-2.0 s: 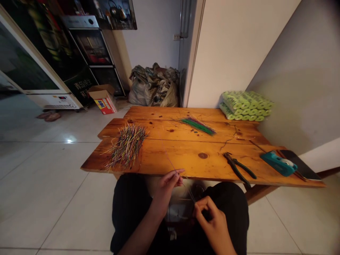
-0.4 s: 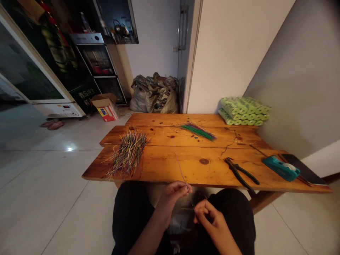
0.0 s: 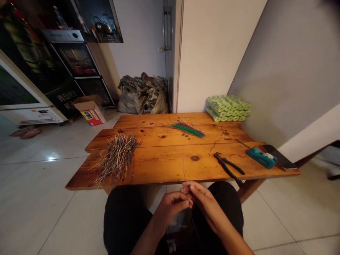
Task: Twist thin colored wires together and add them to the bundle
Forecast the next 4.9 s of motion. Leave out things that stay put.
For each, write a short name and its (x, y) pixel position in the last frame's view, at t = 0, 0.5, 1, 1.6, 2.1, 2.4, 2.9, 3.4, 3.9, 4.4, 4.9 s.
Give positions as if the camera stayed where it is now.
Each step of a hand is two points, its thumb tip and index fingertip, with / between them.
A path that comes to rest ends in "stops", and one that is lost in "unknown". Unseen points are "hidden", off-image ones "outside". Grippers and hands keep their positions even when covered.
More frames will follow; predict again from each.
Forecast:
small bunch of thin colored wires: (188, 194) (183, 191) (185, 192) (187, 191) (187, 188) (190, 187) (181, 188) (180, 190) stops
left hand: (191, 201)/(193, 204) (183, 191)/(183, 188) (186, 194)/(177, 192) (186, 195)/(178, 199) (183, 196)/(175, 200) (187, 196)/(181, 197) (180, 186)/(180, 185) (180, 189)/(179, 186) (179, 190)/(179, 189) (178, 190)/(178, 191) (178, 191)/(176, 193)
right hand: (192, 185)/(184, 185) (188, 185)/(187, 188) (187, 188)/(188, 193) (189, 188)/(189, 195) (189, 181)/(189, 187) (191, 178)/(190, 185) (182, 191)/(184, 197) (183, 192)/(181, 198) (181, 193)/(180, 200) stops

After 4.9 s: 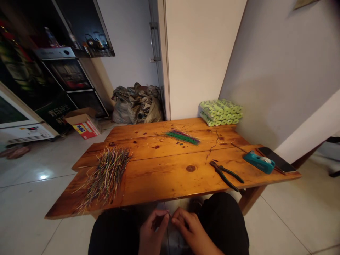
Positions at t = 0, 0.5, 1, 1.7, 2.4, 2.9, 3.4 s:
small bunch of thin colored wires: (170, 216) (170, 217) (150, 198) (170, 203) (168, 210) (170, 224) (168, 225)
left hand: (170, 215)/(168, 216) (168, 212)/(166, 215) (139, 186)/(138, 187) (169, 203)/(169, 204) (166, 205)/(168, 206) (173, 220)/(172, 223) (171, 219)/(172, 223)
right hand: (172, 219)/(174, 228) (172, 219)/(175, 228) (176, 218)/(180, 227) (172, 203)/(172, 206) (170, 209)/(169, 217) (165, 227)/(161, 254) (168, 226)/(163, 240)

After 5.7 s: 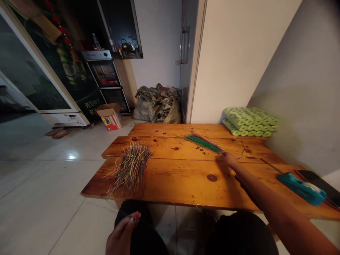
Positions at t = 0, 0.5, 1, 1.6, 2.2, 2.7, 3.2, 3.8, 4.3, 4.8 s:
small bunch of thin colored wires: (137, 218) (135, 218) (133, 218) (190, 215) (190, 218) (191, 214) (184, 206) (199, 205) (212, 213) (212, 212)

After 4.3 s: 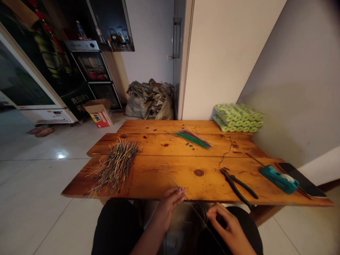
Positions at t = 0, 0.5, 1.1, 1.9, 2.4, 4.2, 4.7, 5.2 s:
small bunch of thin colored wires: (193, 207) (193, 207) (189, 207) (187, 214) (187, 214) (174, 168) (171, 166) (169, 165)
left hand: (181, 190)/(184, 190) (180, 190)/(183, 190) (177, 190)/(180, 190) (172, 195)/(174, 193) (180, 200)/(183, 199) (169, 159)/(171, 161) (167, 159)/(169, 158) (163, 156)/(164, 155)
right hand: (209, 212)/(210, 219) (210, 220)/(211, 226) (207, 226)/(208, 233) (205, 229)/(205, 238) (204, 229)/(201, 231) (244, 145)/(242, 146) (179, 163)/(177, 163) (176, 172)/(179, 177)

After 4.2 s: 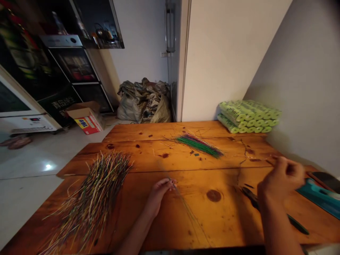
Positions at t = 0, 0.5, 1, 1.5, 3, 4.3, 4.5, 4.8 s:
small bunch of thin colored wires: (180, 195) (175, 192) (172, 192) (173, 187) (153, 178) (161, 184) stops
left hand: (172, 181)/(175, 182) (169, 181)/(172, 178) (163, 177)/(164, 174) (168, 180)/(169, 180) (147, 171)/(148, 170) (157, 175)/(160, 176) stops
right hand: (291, 160)/(285, 160) (187, 188)/(185, 190) (184, 203)/(189, 213) (185, 184)/(178, 188) (186, 156)/(183, 151) (200, 165)/(199, 166) stops

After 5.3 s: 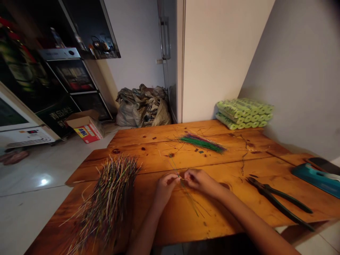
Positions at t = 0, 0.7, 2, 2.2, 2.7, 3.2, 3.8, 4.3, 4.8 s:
left hand: (180, 178)/(181, 179) (180, 178)/(181, 178) (181, 179)/(183, 183) (182, 183)/(187, 182) (187, 192)/(185, 190) (183, 185)/(180, 184) (181, 184)/(183, 183) (183, 185)/(186, 184) (186, 182)/(186, 187)
right hand: (189, 179)/(187, 181) (183, 178)/(181, 177) (185, 183)/(185, 187) (187, 185)/(188, 189) (187, 191)/(188, 194) (185, 186)/(184, 189) (186, 184)/(186, 188) (191, 184)/(188, 187) (191, 183)/(189, 187)

